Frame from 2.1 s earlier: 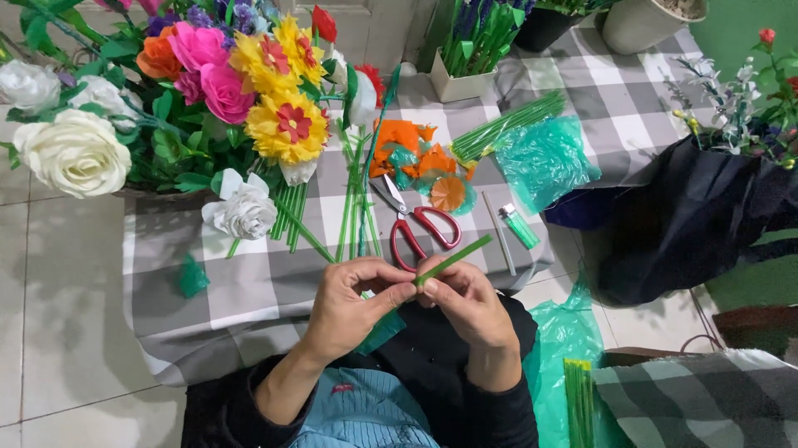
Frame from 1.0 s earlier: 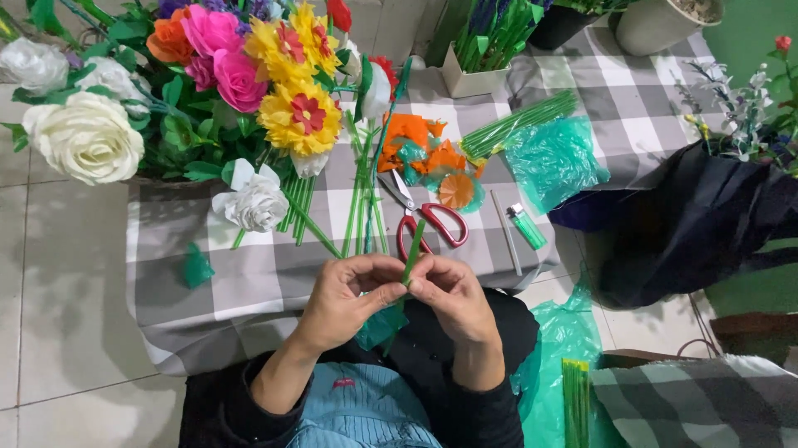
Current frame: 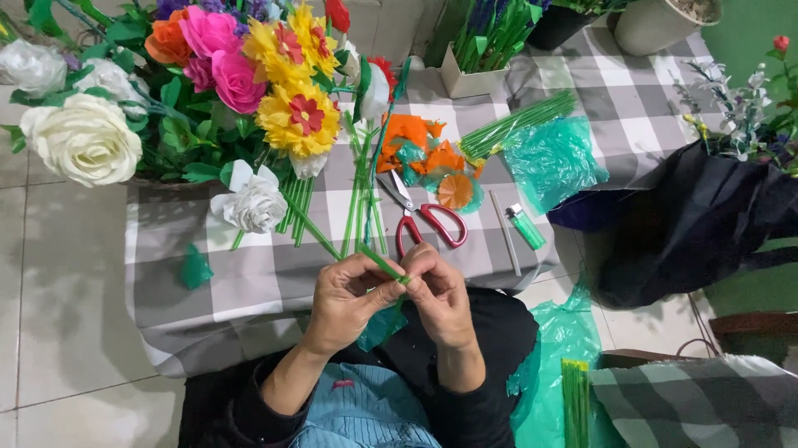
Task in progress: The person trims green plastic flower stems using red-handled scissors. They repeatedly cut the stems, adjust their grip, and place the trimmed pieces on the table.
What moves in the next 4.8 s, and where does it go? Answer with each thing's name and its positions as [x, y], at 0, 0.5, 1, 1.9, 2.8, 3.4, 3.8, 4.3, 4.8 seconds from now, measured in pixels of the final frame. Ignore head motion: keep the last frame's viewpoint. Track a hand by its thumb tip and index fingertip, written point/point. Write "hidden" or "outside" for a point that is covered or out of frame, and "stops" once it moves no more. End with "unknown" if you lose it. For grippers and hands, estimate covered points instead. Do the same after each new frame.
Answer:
green plastic flower stem: [397, 275] [396, 271] [405, 271] [420, 303] [420, 323] [412, 316] [415, 286] [414, 276] [412, 276]
left hand: [409, 286]/[404, 271] [402, 284]/[398, 265] [406, 291]/[403, 268] [409, 281]/[418, 283] [408, 289]/[423, 300] [407, 283]/[421, 293] [393, 270]/[402, 270] [406, 285]/[405, 266] [412, 283]/[405, 270]
right hand: [406, 277]/[404, 282] [408, 274]/[404, 276] [409, 279]/[406, 274] [410, 272]/[404, 278] [408, 287]/[408, 296] [409, 275]/[401, 283] [401, 288]/[417, 265] [426, 269]/[425, 265] [423, 269]/[422, 264]

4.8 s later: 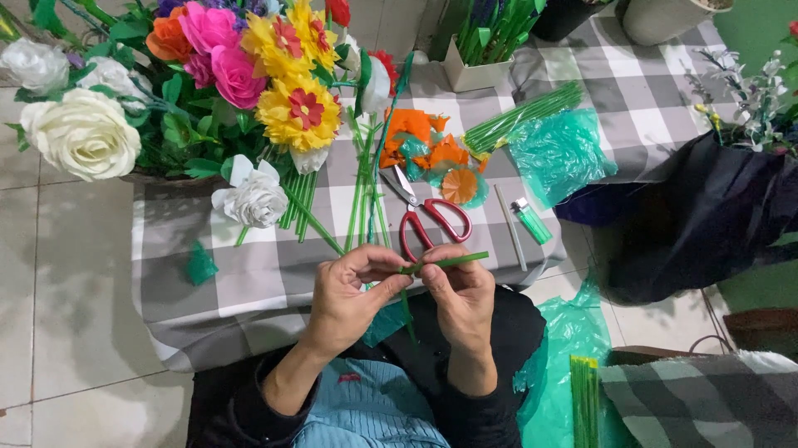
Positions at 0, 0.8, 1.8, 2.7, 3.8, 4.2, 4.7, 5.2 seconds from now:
red-handled scissors: [419, 209] [419, 209] [424, 214] [501, 248] [464, 313] [447, 317] [460, 299] [444, 295]
green plastic flower stem: [414, 270] [396, 263] [378, 271] [420, 270] [401, 247] [394, 222] [398, 199] [383, 180]
left hand: [414, 278]/[406, 264] [406, 266]/[400, 258] [395, 271]/[376, 248] [428, 271]/[432, 263] [406, 262]/[416, 259] [409, 275]/[407, 240] [402, 266]/[400, 232] [409, 278]/[406, 236]
right hand: [424, 263]/[424, 259] [399, 256]/[398, 246] [425, 240]/[443, 222] [444, 258]/[481, 231] [421, 281]/[465, 289] [408, 308]/[425, 281] [429, 306]/[449, 284] [410, 305]/[436, 292]

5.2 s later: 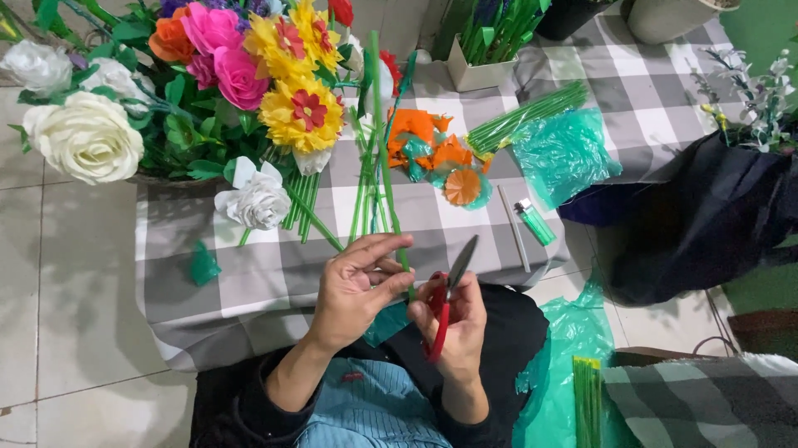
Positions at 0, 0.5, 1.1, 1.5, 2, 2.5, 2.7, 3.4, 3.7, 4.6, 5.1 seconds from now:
red-handled scissors: [448, 296] [429, 319] [424, 321] [425, 322] [425, 322] [425, 321] [426, 321] [427, 323] [425, 323] stops
green plastic flower stem: [387, 180] [386, 177] [390, 179] [388, 180] [392, 178] [391, 179] [392, 179] [389, 180] [381, 178] [367, 175] [365, 176]
right hand: [413, 306]/[440, 293] [421, 338]/[427, 321] [413, 338]/[427, 327] [417, 337]/[429, 329] [418, 338]/[431, 333] [415, 333]/[428, 332] [416, 337]/[430, 333] [421, 339]/[435, 337] [421, 338]/[434, 338] [419, 336]/[433, 338] [414, 335]/[426, 335]

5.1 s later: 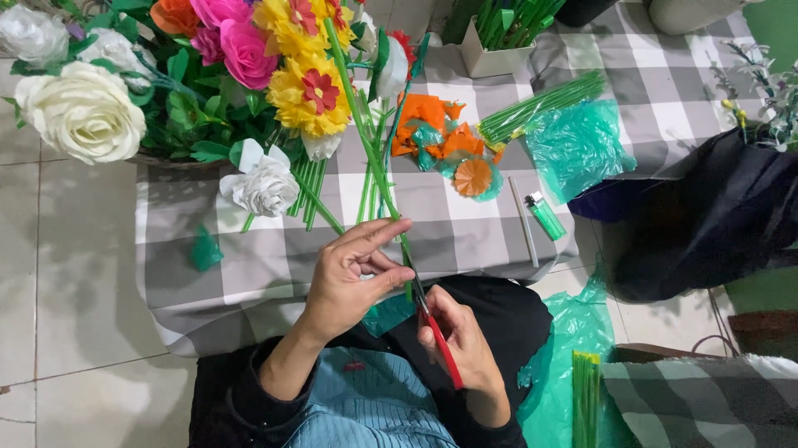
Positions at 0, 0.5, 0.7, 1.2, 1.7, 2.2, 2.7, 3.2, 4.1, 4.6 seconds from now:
red-handled scissors: [429, 319] [428, 317] [426, 316] [454, 237] [434, 212] stops
green plastic flower stem: [375, 164] [374, 162] [369, 162] [377, 153] [391, 178] [413, 229] [422, 319] [441, 317] [423, 271] [406, 268]
left hand: [413, 278]/[406, 223] [413, 278]/[406, 223] [412, 276]/[405, 222] [410, 274]/[400, 218] [414, 280]/[405, 218] [417, 308]/[423, 250] [430, 323]/[434, 304] [439, 325]/[438, 312] [418, 261]/[422, 270] [400, 258]/[399, 262]
right hand: [422, 330]/[432, 330] [422, 330]/[432, 331] [419, 328]/[430, 328] [444, 252]/[470, 234] [428, 230]/[450, 203] [414, 296]/[413, 284] [438, 328]/[431, 316] [449, 319]/[438, 312] [426, 257]/[420, 266] [402, 253]/[399, 264]

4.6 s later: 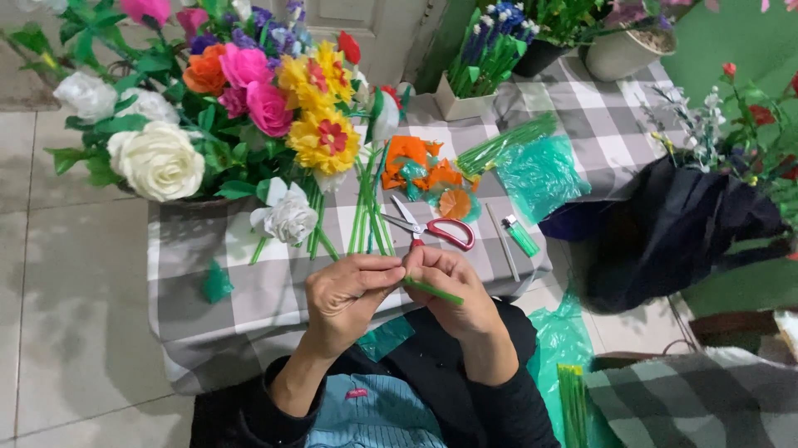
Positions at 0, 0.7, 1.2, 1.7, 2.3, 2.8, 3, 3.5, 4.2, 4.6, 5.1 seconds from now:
green plastic flower stem: [411, 283] [404, 273] [402, 265] [405, 269] [411, 303] [415, 309] [417, 310] [408, 299] [413, 286] [414, 276] [425, 276]
left hand: [408, 272]/[408, 275] [404, 271]/[402, 268] [403, 269]/[397, 263] [412, 278]/[404, 273] [412, 280]/[409, 279] [411, 279]/[407, 281] [411, 278]/[406, 282] [403, 272]/[403, 271] [419, 283]/[415, 278] stops
right hand: [406, 270]/[403, 281] [405, 265]/[402, 275] [407, 260]/[399, 261] [410, 266]/[408, 262] [414, 266]/[414, 273] [413, 268]/[414, 270] [414, 270]/[413, 272] [435, 273]/[422, 263] [415, 271]/[411, 260] [416, 268]/[411, 270] [433, 266]/[436, 283]

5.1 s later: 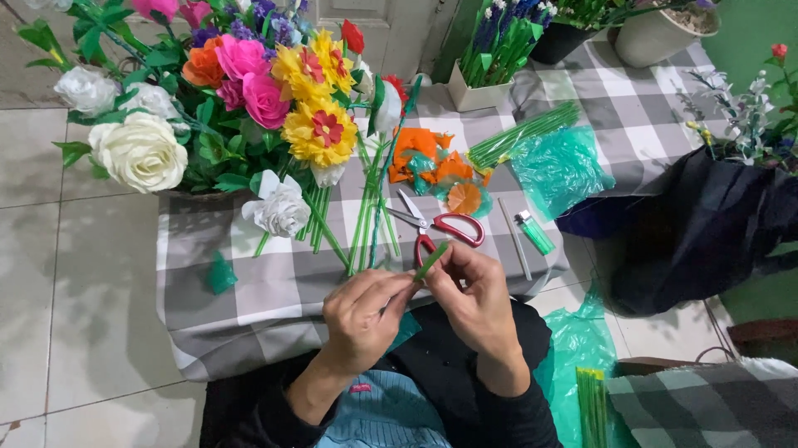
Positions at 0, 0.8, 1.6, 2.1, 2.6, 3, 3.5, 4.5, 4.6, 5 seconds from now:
green plastic flower stem: [419, 275] [411, 296] [360, 338] [379, 281] [389, 282] [386, 277] [399, 260] [383, 303] [384, 301] [375, 314]
left hand: [419, 283]/[412, 277] [410, 320]/[426, 316] [365, 338]/[362, 338] [382, 270]/[376, 266] [386, 265]/[387, 245] [390, 267]/[379, 252] [402, 269]/[396, 266] [400, 280]/[392, 257] stops
right hand: [427, 265]/[430, 282] [425, 307]/[427, 321] [405, 348]/[389, 326] [392, 328]/[377, 319] [398, 314]/[380, 321] [390, 315]/[369, 319] [411, 268]/[406, 256] [400, 271]/[400, 282] stops

